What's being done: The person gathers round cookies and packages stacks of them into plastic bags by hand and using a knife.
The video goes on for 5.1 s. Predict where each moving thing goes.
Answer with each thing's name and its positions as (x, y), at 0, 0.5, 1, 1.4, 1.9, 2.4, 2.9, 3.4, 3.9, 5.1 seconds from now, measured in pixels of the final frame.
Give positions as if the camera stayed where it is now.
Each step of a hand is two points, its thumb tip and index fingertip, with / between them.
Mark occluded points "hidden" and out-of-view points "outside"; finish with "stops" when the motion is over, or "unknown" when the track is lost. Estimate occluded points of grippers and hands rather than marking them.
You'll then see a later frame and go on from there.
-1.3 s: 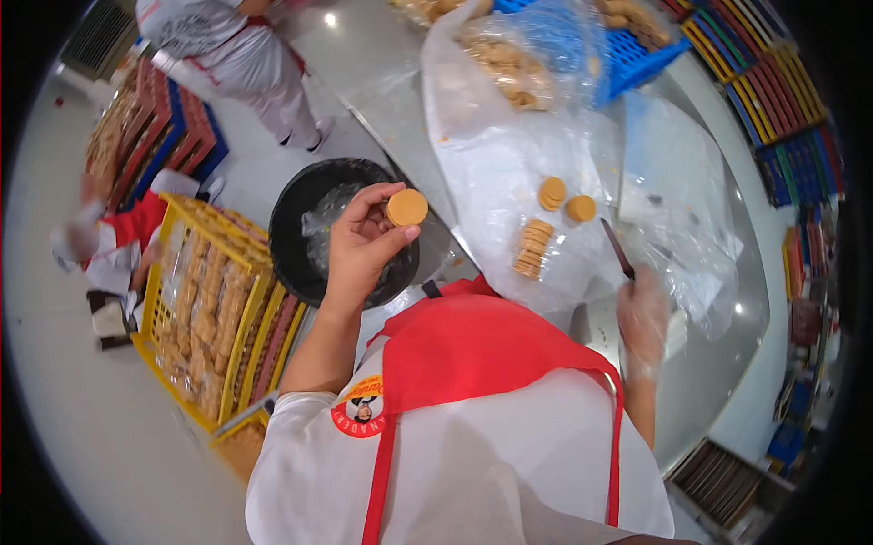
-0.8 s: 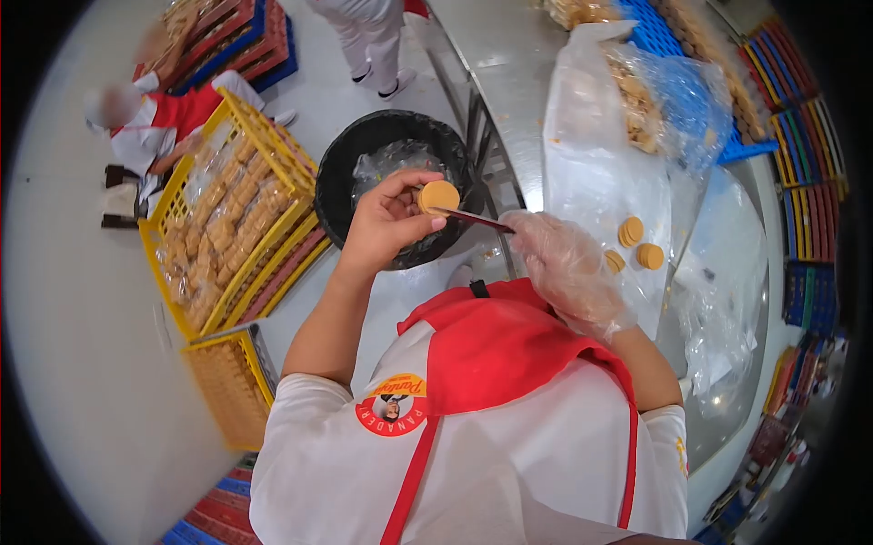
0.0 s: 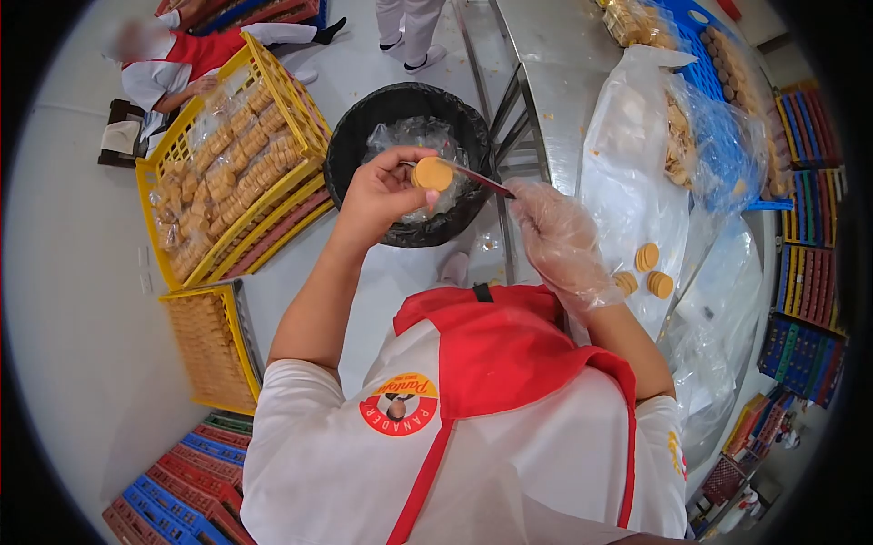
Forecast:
stack of round cookies: (432, 174) (419, 163) (419, 165) (432, 172) (433, 178) (437, 184) (442, 186) (432, 167) (429, 163) (521, 184)
knife with dark handle: (487, 183) (483, 177) (478, 179) (486, 184) (488, 181) (477, 192) (472, 205) (486, 188) (508, 161) (563, 165)
left hand: (434, 195)/(434, 154) (423, 184)/(417, 145) (424, 186)/(417, 146) (434, 195)/(433, 153) (434, 202)/(436, 159) (436, 207)/(438, 161) (439, 212)/(445, 166) (441, 191)/(425, 146) (441, 184)/(420, 140) (498, 215)/(480, 141)
right hand: (523, 216)/(510, 200) (510, 207)/(499, 186) (508, 208)/(496, 191) (516, 211)/(507, 192) (519, 214)/(507, 195) (515, 219)/(496, 198) (516, 221)/(501, 201) (523, 215)/(510, 195) (535, 198)/(530, 179) (536, 192)/(520, 185)

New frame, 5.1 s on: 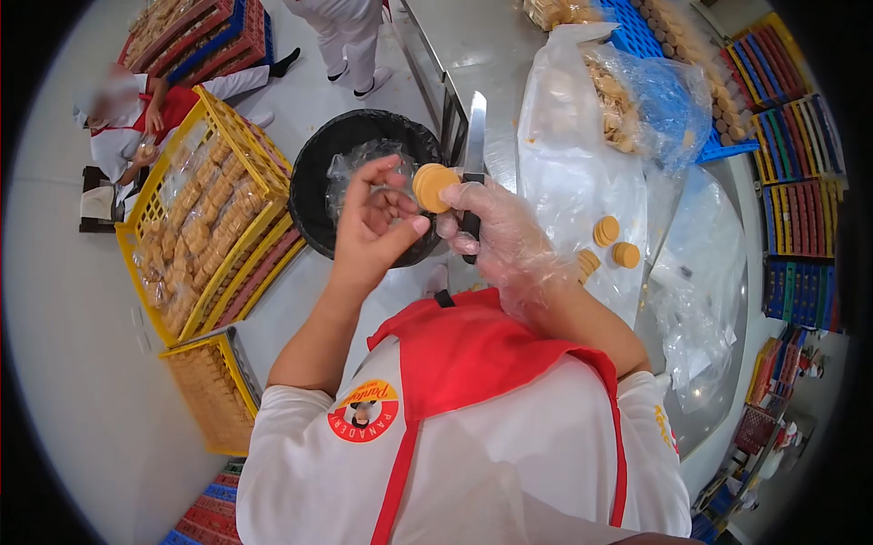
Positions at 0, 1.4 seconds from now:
stack of round cookies: (436, 188) (419, 194)
knife with dark handle: (473, 161) (661, 220)
left hand: (422, 221)/(395, 157) (415, 205)/(410, 177)
right hand: (449, 192)/(438, 189) (662, 239)/(666, 214)

